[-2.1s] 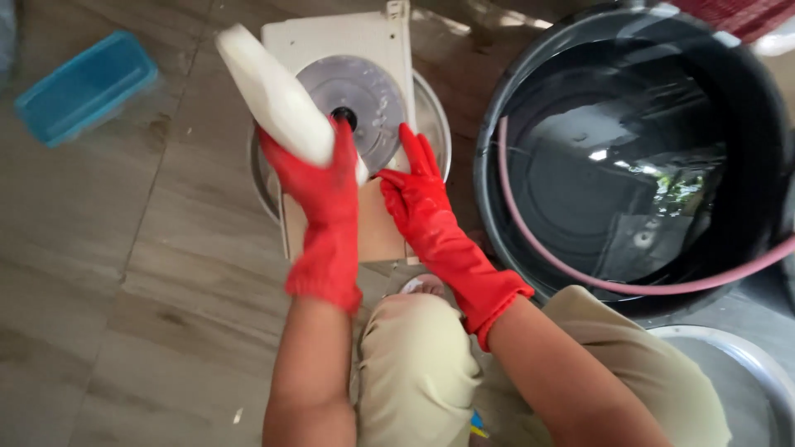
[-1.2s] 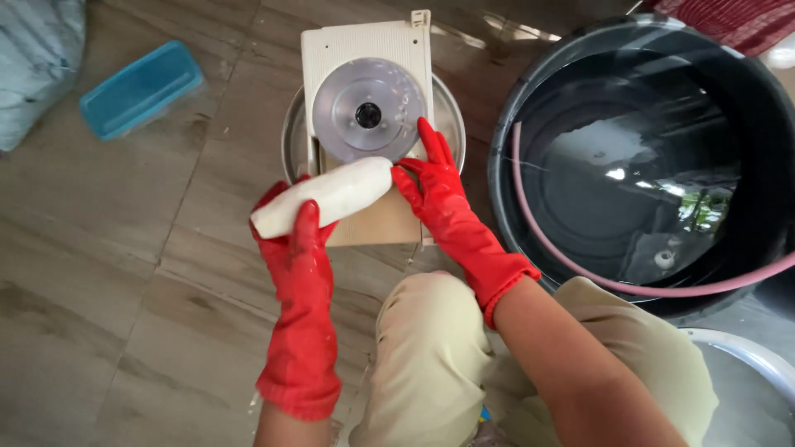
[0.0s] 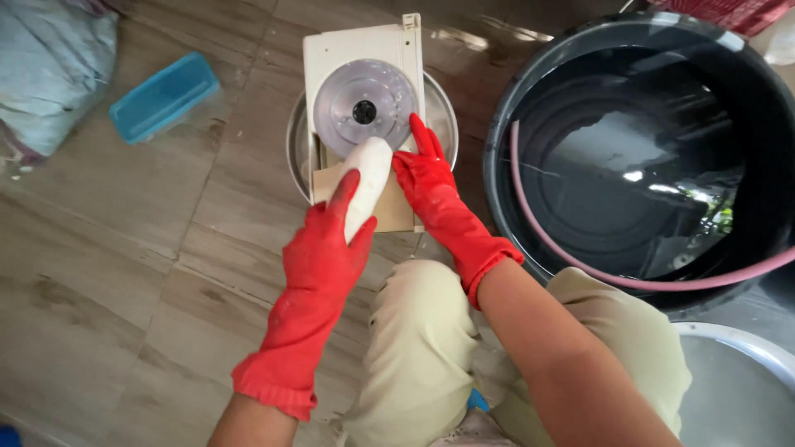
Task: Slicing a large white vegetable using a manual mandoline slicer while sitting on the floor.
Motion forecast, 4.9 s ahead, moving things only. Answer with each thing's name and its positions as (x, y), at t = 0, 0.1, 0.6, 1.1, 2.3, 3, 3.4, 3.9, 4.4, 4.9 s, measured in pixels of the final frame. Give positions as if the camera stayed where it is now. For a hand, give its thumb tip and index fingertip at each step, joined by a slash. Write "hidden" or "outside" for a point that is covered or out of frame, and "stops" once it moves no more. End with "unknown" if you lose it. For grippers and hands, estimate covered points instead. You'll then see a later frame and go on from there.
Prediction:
peeled long white vegetable: (360, 186) (356, 195) (348, 227) (344, 229) (352, 169) (348, 194) (351, 167) stops
left hand: (370, 223)/(351, 177) (367, 233)/(348, 188) (359, 262)/(339, 218) (354, 265)/(335, 218) (364, 204)/(343, 163) (355, 237)/(334, 193) (359, 205)/(337, 161) stops

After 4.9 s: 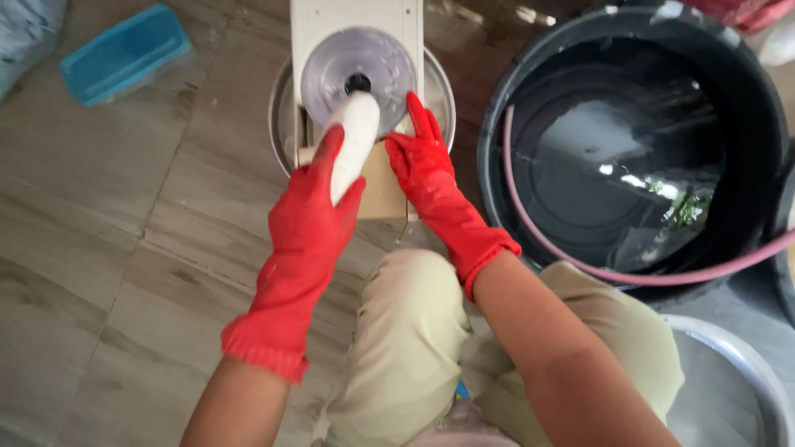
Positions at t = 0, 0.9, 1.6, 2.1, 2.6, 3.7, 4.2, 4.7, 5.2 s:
peeled long white vegetable: (350, 144) (344, 160) (345, 163) (343, 162) (349, 154) (343, 193) stops
left hand: (356, 188)/(335, 141) (353, 197)/(331, 152) (356, 201)/(333, 154) (353, 196)/(332, 151) (360, 191)/(338, 144) (353, 225)/(331, 179) stops

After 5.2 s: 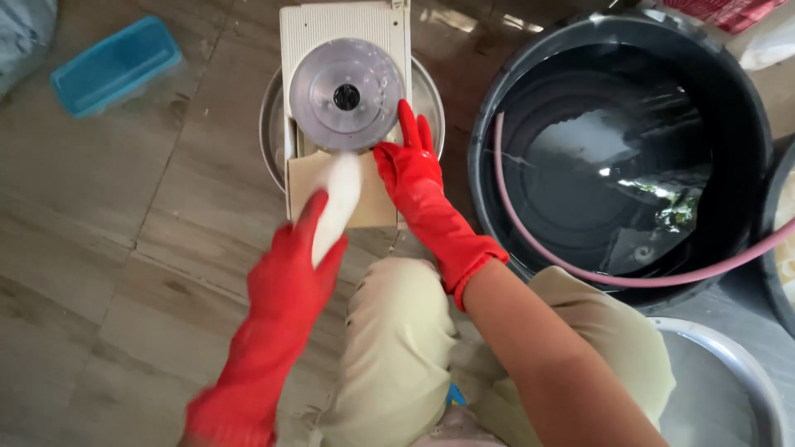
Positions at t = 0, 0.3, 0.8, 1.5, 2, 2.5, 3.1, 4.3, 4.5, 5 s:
peeled long white vegetable: (334, 205) (345, 126) (347, 141) (335, 190) (339, 175) (340, 165) (331, 201) (335, 173) (344, 140) (350, 132)
left hand: (346, 234)/(322, 188) (356, 171)/(332, 125) (353, 184)/(330, 138) (344, 225)/(321, 178) (349, 207)/(325, 159) (347, 202)/(325, 156) (343, 229)/(321, 181) (346, 206)/(322, 162) (353, 169)/(331, 120) (358, 161)/(335, 113)

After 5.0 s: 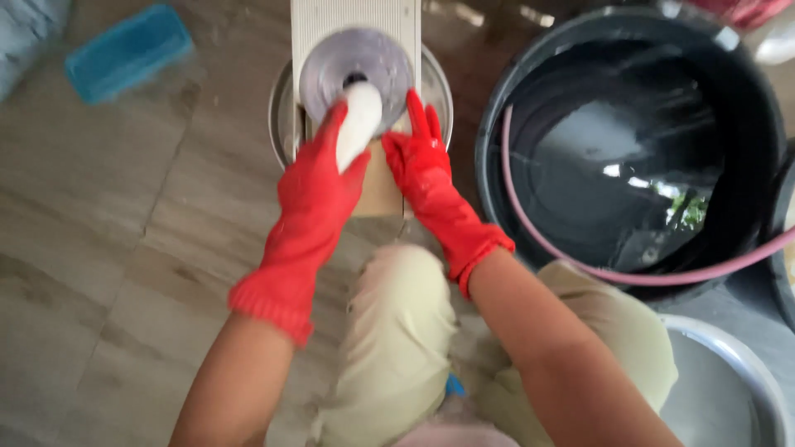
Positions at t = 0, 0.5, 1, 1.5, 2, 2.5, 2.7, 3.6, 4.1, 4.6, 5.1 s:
peeled long white vegetable: (356, 124) (354, 117) (351, 112) (348, 132) (346, 123) (352, 110) (338, 194) (347, 118) (353, 122) (354, 110) (357, 99)
left hand: (364, 153)/(342, 105) (363, 151)/(340, 101) (359, 150)/(336, 103) (358, 166)/(335, 118) (356, 151)/(334, 105) (363, 136)/(339, 90) (349, 218)/(330, 172) (358, 150)/(336, 103) (363, 145)/(342, 97) (362, 138)/(340, 91) (364, 132)/(344, 84)

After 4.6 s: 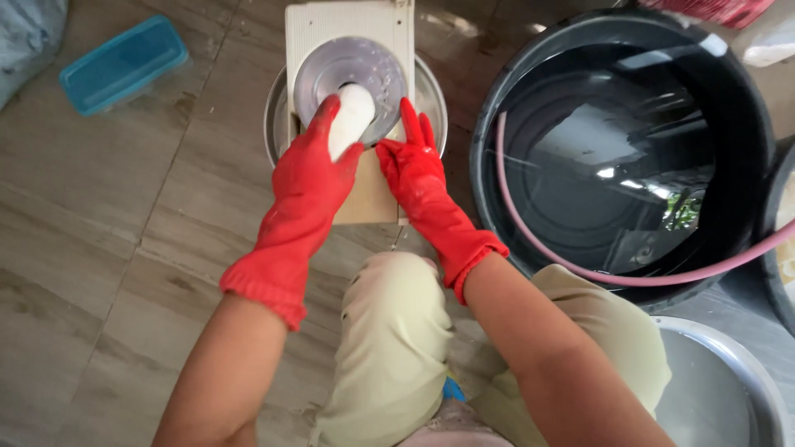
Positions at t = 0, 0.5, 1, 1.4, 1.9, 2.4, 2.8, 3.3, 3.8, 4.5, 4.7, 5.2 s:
peeled long white vegetable: (349, 120) (352, 110) (343, 121) (333, 193) (332, 193) (352, 111) (330, 169) (324, 159) (330, 200) (337, 188) (333, 197) (329, 200)
left hand: (357, 148)/(335, 102) (359, 142)/(339, 95) (352, 154)/(331, 108) (344, 216)/(327, 169) (340, 213)/(326, 167) (359, 134)/(338, 91) (350, 194)/(314, 142) (351, 147)/(313, 135) (363, 202)/(320, 178) (362, 190)/(328, 182) (361, 196)/(323, 186) (355, 193)/(317, 180)
right hand: (380, 152)/(375, 141) (379, 151)/(375, 141) (380, 149)/(375, 137) (378, 153)/(374, 145) (379, 149)/(375, 139) (389, 144)/(389, 132) (371, 168)/(351, 127) (377, 160)/(372, 123) (389, 156)/(403, 132) (393, 147)/(397, 130) (388, 148)/(392, 131) (388, 146)/(390, 131)

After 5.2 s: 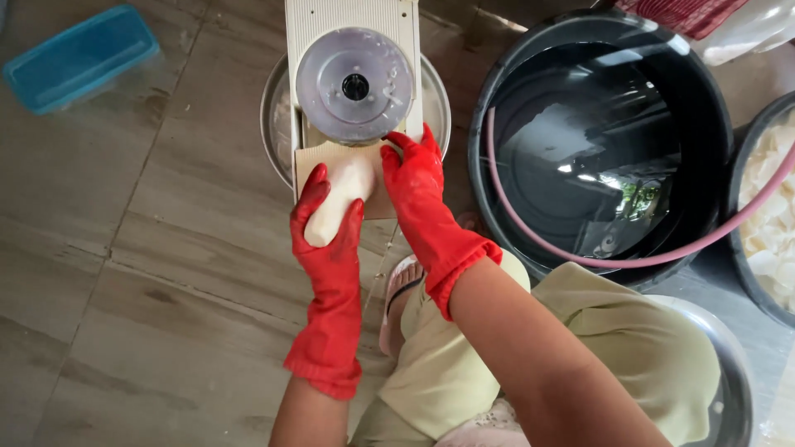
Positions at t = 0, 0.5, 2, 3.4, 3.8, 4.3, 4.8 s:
peeled long white vegetable: (338, 201) (338, 199) (337, 193) (341, 128) (341, 141) (343, 147) (338, 157)
left hand: (364, 194)/(326, 181) (364, 194)/(325, 182) (366, 182)/(323, 170) (366, 118)/(323, 109) (367, 127)/(324, 121) (368, 130)/(326, 124) (364, 144)/(321, 136)

